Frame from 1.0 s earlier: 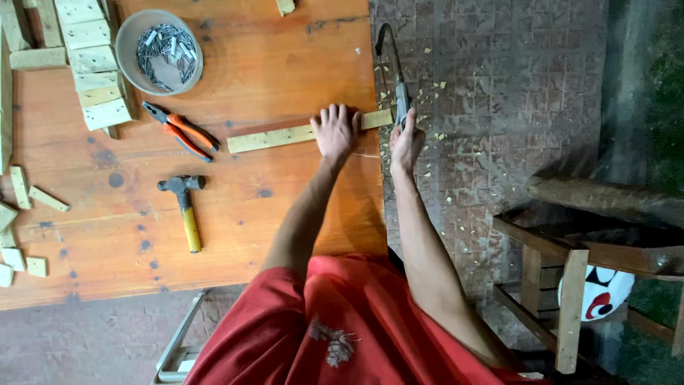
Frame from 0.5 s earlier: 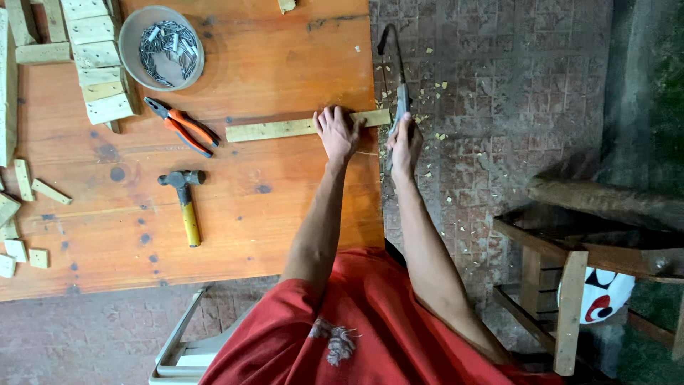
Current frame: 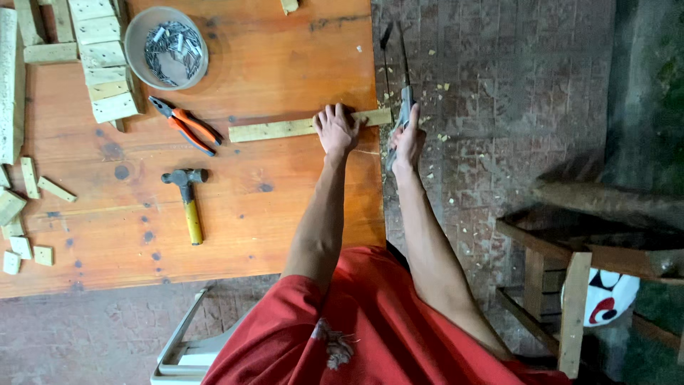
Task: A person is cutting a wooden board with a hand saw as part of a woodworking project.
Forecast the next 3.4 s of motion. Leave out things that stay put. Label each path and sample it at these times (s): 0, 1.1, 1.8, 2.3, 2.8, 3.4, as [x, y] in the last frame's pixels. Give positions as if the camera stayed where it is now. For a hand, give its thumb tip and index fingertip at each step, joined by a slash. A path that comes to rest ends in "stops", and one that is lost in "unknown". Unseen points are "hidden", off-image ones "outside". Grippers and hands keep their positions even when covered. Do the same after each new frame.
hacksaw with gray handle: [405, 90] [404, 140] [401, 126] [405, 128] [407, 122] [396, 80]
right hand: [416, 103]/[398, 135] [414, 188]/[401, 221] [405, 165]/[393, 185] [412, 169]/[398, 198] [414, 152]/[401, 183] [401, 76]/[394, 107]

